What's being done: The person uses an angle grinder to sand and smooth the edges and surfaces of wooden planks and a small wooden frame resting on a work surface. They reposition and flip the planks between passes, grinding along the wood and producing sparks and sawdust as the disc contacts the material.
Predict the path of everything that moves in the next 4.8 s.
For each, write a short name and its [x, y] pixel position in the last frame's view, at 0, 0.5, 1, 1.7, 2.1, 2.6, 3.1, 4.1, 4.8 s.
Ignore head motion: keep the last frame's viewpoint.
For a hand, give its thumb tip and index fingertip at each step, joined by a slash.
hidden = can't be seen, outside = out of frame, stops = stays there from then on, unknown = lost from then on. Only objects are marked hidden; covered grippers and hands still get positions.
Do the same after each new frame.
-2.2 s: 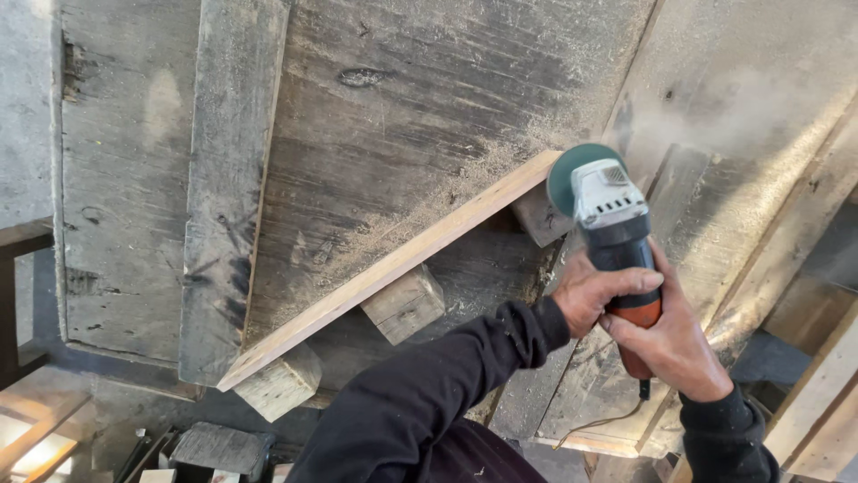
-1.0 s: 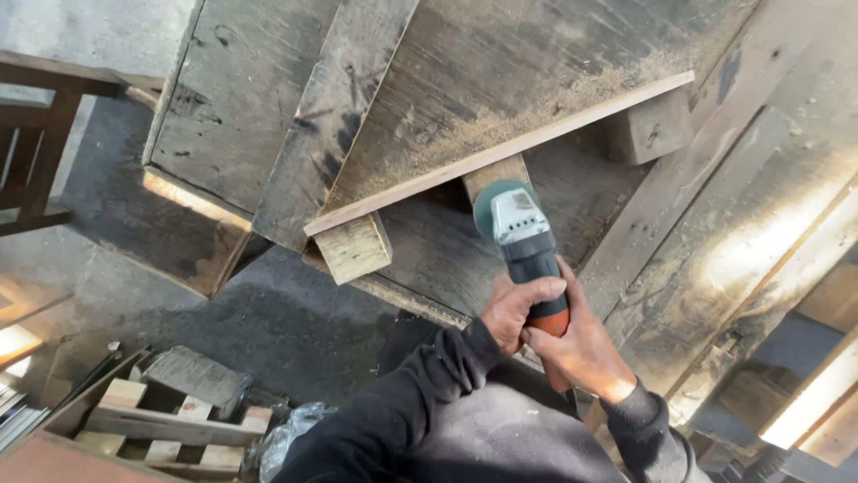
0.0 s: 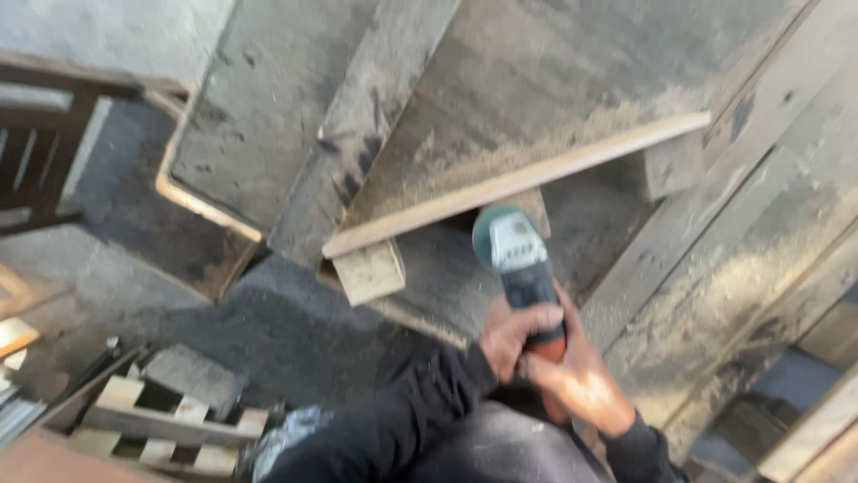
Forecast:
angle grinder with green disc: [527, 282] [521, 276] [542, 292] [562, 283] [559, 269] [538, 264] [562, 277] [572, 301] [547, 300]
left hand: [553, 314]/[554, 298] [551, 312]/[554, 301] [569, 324]/[571, 308] [591, 321]/[590, 307] [590, 301]/[589, 288] [570, 296]/[567, 285] [592, 318]/[588, 299] [589, 345]/[590, 324] [562, 341]/[564, 321]
right hand: [526, 360]/[556, 286] [529, 358]/[553, 284] [546, 372]/[570, 288] [562, 361]/[586, 294] [555, 348]/[585, 272] [543, 348]/[566, 266] [559, 360]/[589, 287] [560, 372]/[592, 305] [537, 372]/[574, 308]

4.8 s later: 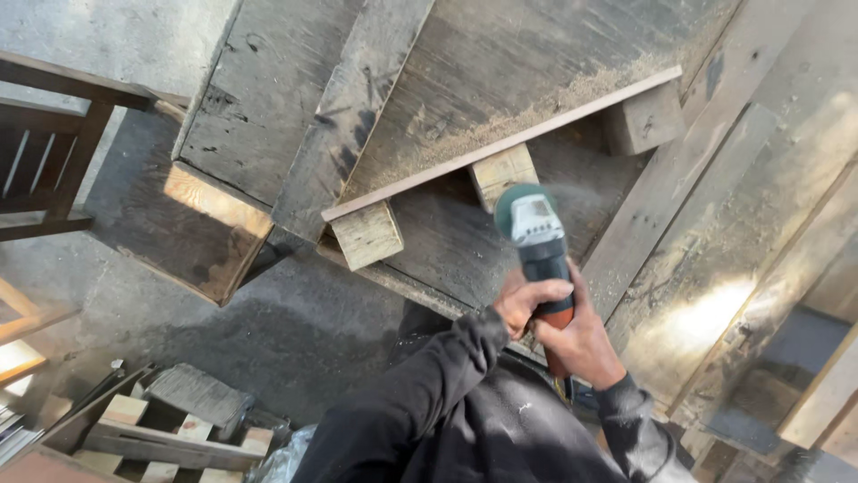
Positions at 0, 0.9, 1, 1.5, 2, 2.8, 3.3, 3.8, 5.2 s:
angle grinder with green disc: [542, 254] [532, 241] [547, 242] [526, 221] [542, 230] [671, 200] [679, 188] [686, 201] [697, 177]
left hand: [558, 290]/[561, 275] [557, 271]/[562, 264] [567, 271]/[572, 267] [556, 249]/[560, 244] [576, 249]/[576, 240] [710, 220]/[699, 213] [723, 205]/[712, 198] [728, 219]/[717, 213] [741, 192]/[732, 181]
right hand: [536, 325]/[569, 261] [535, 320]/[566, 252] [546, 319]/[575, 252] [537, 298]/[564, 238] [556, 301]/[572, 230] [660, 266]/[689, 217] [679, 252]/[694, 199] [688, 261]/[701, 209] [705, 239]/[730, 178]

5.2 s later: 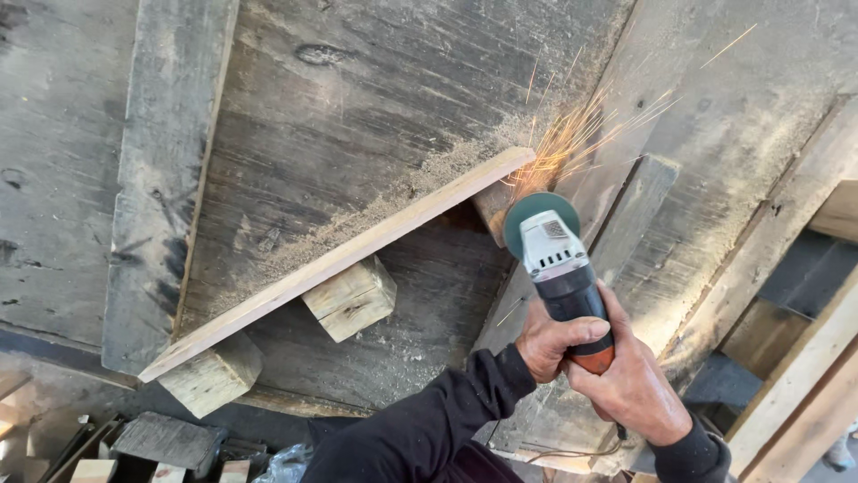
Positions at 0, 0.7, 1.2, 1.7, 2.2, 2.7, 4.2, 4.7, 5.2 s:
angle grinder with green disc: [564, 283] [548, 263] [527, 269] [578, 241] [532, 273] [573, 249] [568, 264] [573, 258] [573, 289]
left hand: [601, 322]/[602, 292] [585, 302]/[583, 280] [562, 312]/[561, 290] [613, 283]/[611, 262] [566, 315]/[564, 289] [609, 292]/[606, 276] [607, 296]/[605, 280] [608, 307]/[605, 296] [612, 326]/[608, 304]
right hand: [573, 363]/[606, 275] [558, 352]/[586, 261] [536, 360]/[564, 270] [573, 331]/[611, 247] [540, 362]/[563, 271] [568, 339]/[602, 256] [567, 350]/[600, 263] [566, 346]/[600, 271] [561, 375]/[599, 301]

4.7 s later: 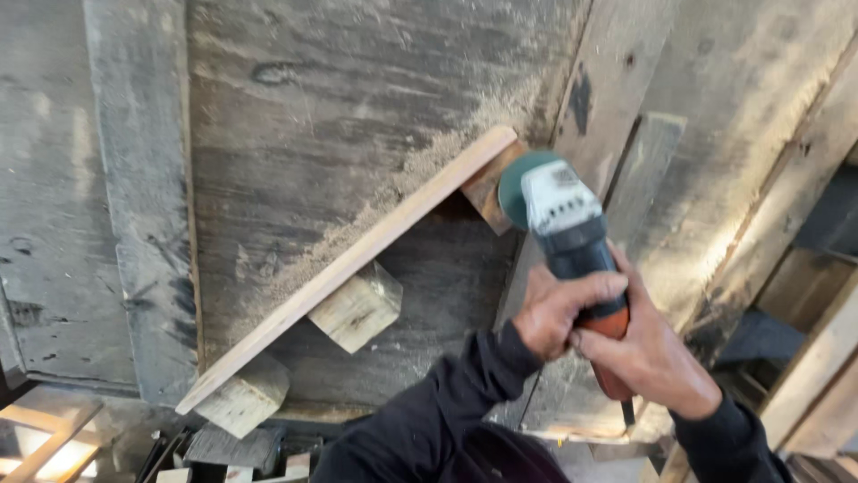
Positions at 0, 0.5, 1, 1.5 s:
angle grinder with green disc: [574, 241] [578, 274] [539, 249] [523, 285]
left hand: [613, 293]/[611, 279] [620, 312]/[615, 286] [577, 294]/[576, 276] [561, 320]/[564, 297]
right hand: [577, 334]/[607, 248] [576, 363]/[610, 279] [552, 344]/[580, 251] [533, 375]/[557, 266]

